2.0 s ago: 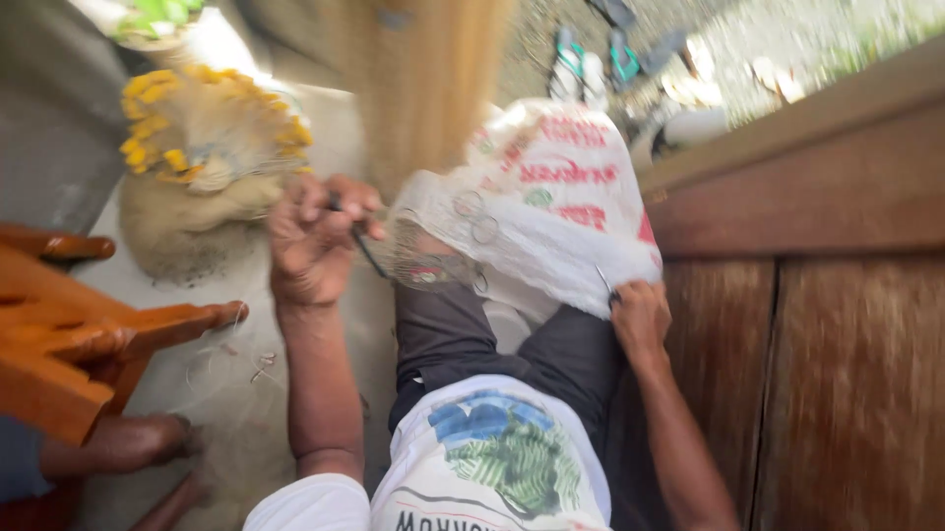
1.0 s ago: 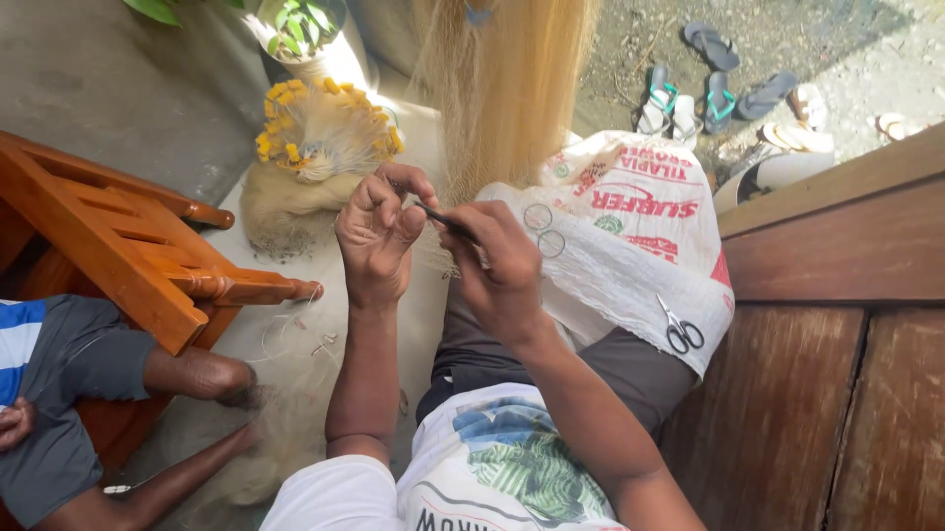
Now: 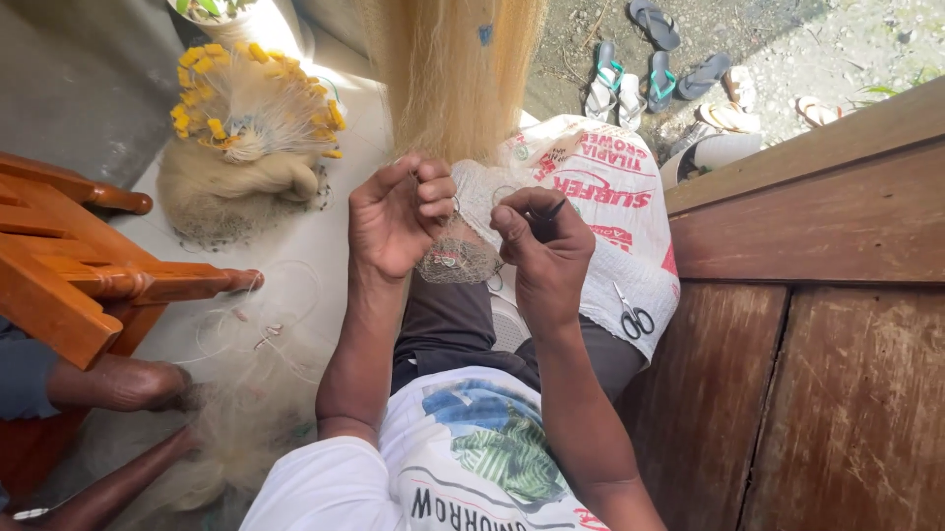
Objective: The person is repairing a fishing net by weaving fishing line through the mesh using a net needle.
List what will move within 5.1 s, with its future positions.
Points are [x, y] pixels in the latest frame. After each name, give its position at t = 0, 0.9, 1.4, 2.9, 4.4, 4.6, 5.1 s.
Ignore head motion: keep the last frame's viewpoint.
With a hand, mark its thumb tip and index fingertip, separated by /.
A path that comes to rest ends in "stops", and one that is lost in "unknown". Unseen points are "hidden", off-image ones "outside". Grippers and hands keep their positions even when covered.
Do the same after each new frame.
black net needle: [554, 211] [541, 246] [552, 236] [527, 223] [516, 202] [585, 176] [443, 214]
golden mesh fishing net: [455, 111] [397, 132] [398, 131] [386, 139] [360, 141] stops
left hand: [406, 160]/[409, 166] [388, 214]/[368, 207] [433, 235]/[383, 205] [418, 236]/[367, 203] [387, 223]/[349, 216] [388, 220]/[357, 210] [389, 235]/[344, 212]
right hand: [497, 210]/[506, 206] [491, 230]/[505, 233] [504, 222]/[517, 225] [486, 216]/[495, 212] [512, 186]/[499, 172] [610, 146]/[588, 147] [438, 213]/[430, 192]

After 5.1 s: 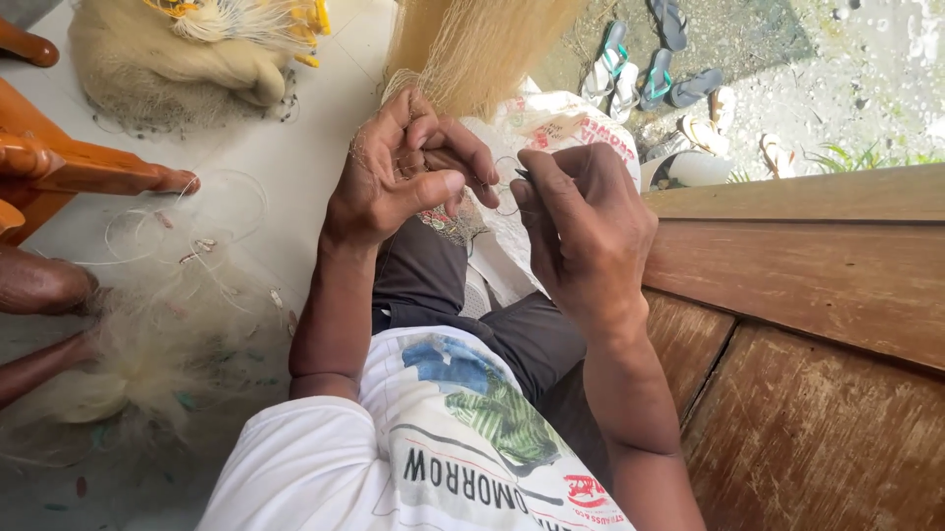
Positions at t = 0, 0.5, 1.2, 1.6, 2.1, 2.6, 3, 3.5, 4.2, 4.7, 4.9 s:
black net needle: [529, 180] [510, 194] [541, 166] [525, 172] [614, 227] [717, 292] [517, 194] [544, 215] [521, 201] stops
left hand: [453, 188]/[411, 149] [470, 185]/[412, 141] [481, 199]/[418, 147] [492, 178]/[421, 143] [475, 170]/[408, 138] [468, 173]/[409, 140] [473, 179]/[413, 142] [482, 182]/[412, 150] [487, 183]/[415, 152] [490, 188]/[425, 151] [485, 180]/[431, 147]
right hand: [521, 177]/[524, 153] [509, 198]/[506, 178] [513, 169]/[512, 160] [503, 172]/[502, 168] [625, 232]/[592, 228] [781, 322]/[735, 297] [506, 197]/[512, 179] [502, 203]/[503, 195] [496, 193]/[500, 191] [496, 195]/[496, 191] [491, 195]/[492, 190]

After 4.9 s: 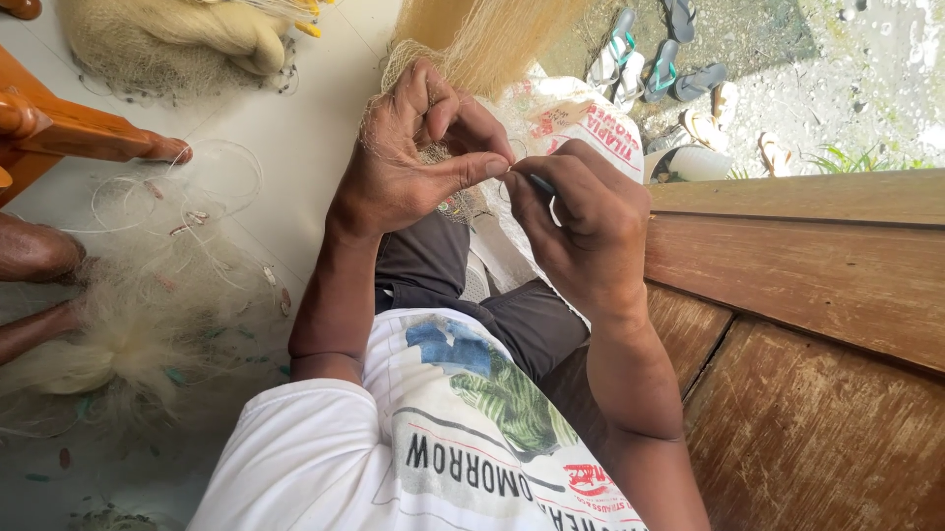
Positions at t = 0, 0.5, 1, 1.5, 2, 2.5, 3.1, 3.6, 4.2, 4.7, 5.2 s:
black net needle: [540, 186] [583, 189] [585, 195] [521, 175] [516, 150] [535, 145] [521, 173] [536, 203] [556, 160] [566, 170] [547, 164]
golden mesh fishing net: [470, 52] [466, 53] [464, 57] [459, 54] [465, 34] [473, 18] outside outside [480, 1] [473, 1] [468, 4]
left hand: [502, 165]/[451, 126] [494, 167]/[426, 129] [495, 166]/[425, 131] [484, 167]/[410, 132] [485, 159]/[420, 120] [514, 166]/[446, 124] [531, 139]/[473, 121] [510, 145]/[442, 131] [514, 167]/[445, 154] [505, 162]/[429, 148] [495, 166]/[419, 147]
right hand: [509, 180]/[511, 175] [533, 175]/[537, 177] [529, 182]/[538, 175] [535, 201]/[521, 161] [523, 165]/[526, 130] [558, 157]/[559, 112] [466, 199]/[465, 210] [534, 221]/[537, 196] [558, 157]/[552, 149] [566, 171]/[562, 153] [549, 162]/[543, 143]

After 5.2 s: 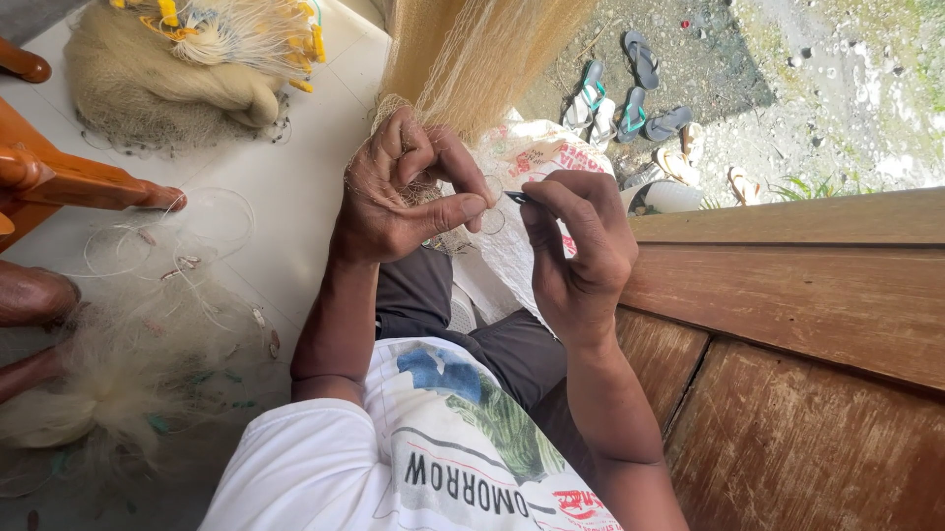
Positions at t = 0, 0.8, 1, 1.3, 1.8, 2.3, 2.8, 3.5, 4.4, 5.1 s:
black net needle: [526, 199] [544, 213] [556, 223] [672, 293] [539, 237] [544, 271] [520, 279] hidden [506, 262] [483, 272]
golden mesh fishing net: [453, 68] [445, 75] [442, 76] [436, 80] [439, 83] [440, 87] [438, 100] [440, 105] [497, 115] [497, 107]
left hand: [481, 201]/[413, 186] [479, 203]/[419, 188] [481, 198]/[417, 187] [472, 213]/[406, 179] [483, 218]/[430, 186] [491, 220]/[428, 202] [474, 232]/[435, 219] [438, 196]/[449, 176] [469, 208]/[468, 217] [472, 213]/[460, 222]
right hand: [527, 197]/[522, 181] [545, 223]/[524, 194] [543, 237]/[528, 208] [650, 295]/[637, 266] [535, 246]/[525, 227] [522, 256]/[512, 263] [496, 270]/[486, 272] [489, 258]/[482, 256] [482, 239]/[479, 220] [465, 254]/[461, 225]

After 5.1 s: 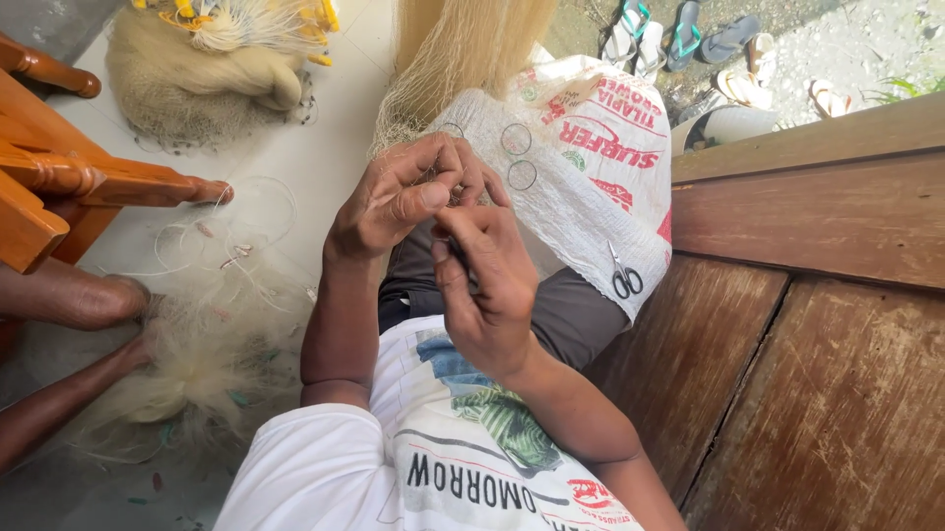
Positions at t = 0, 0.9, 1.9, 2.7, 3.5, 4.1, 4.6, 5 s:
black net needle: [461, 258] [484, 178] [458, 193] [500, 175] stops
golden mesh fishing net: [455, 62] [411, 55] [416, 59] [401, 64] [394, 71] [390, 75] stops
left hand: [442, 193]/[439, 202] [423, 188]/[425, 210] [449, 185]/[463, 205] [428, 179]/[441, 208] [424, 185]/[432, 212] stops
right hand: [440, 240]/[429, 209] [500, 181]/[488, 163] [425, 234]/[425, 225] [495, 173]/[473, 159] [490, 173]/[473, 158] [482, 182]/[469, 169] stops

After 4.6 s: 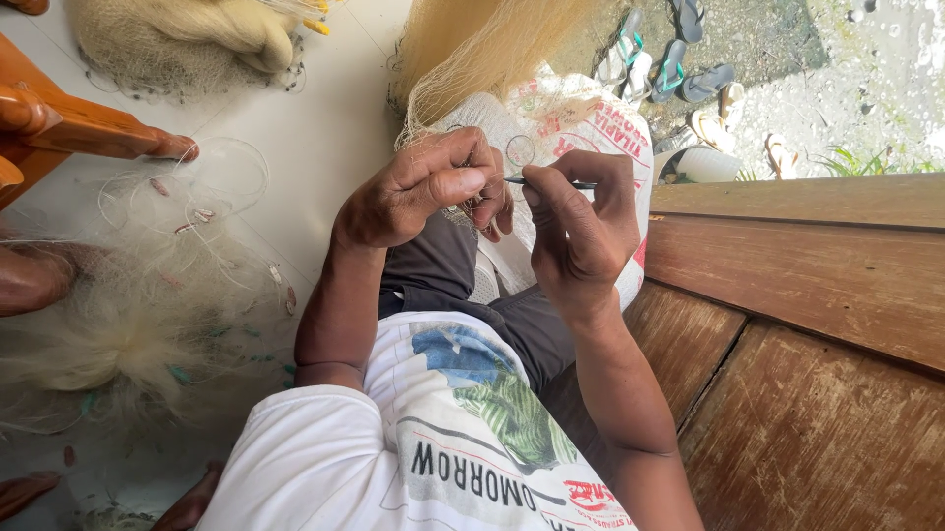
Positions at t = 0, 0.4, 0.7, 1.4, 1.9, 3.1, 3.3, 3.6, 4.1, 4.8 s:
black net needle: [549, 183] [548, 183] [546, 186] [488, 203] hidden [678, 255] [714, 249] [720, 256] [812, 309] [612, 276]
golden mesh fishing net: [470, 62] [468, 64] [466, 62] [475, 61] [479, 59] [472, 59] [473, 58] [472, 56] [478, 56] [498, 25]
left hand: [485, 179]/[485, 209] [484, 181]/[485, 211] [484, 179]/[484, 209] [490, 172]/[494, 201] [479, 162]/[479, 195] [484, 199]/[430, 164] [483, 198]/[429, 163] [484, 192]/[431, 164] [494, 188]/[438, 182] [438, 107]/[414, 118]
right hand: [531, 179]/[520, 166] [531, 181]/[520, 168] [531, 183]/[524, 169] [494, 213]/[487, 188] [552, 321]/[557, 307] [699, 265]/[694, 239] [729, 263]/[730, 235] [732, 266]/[738, 238] [827, 327]/[833, 300] [633, 275]/[626, 266]

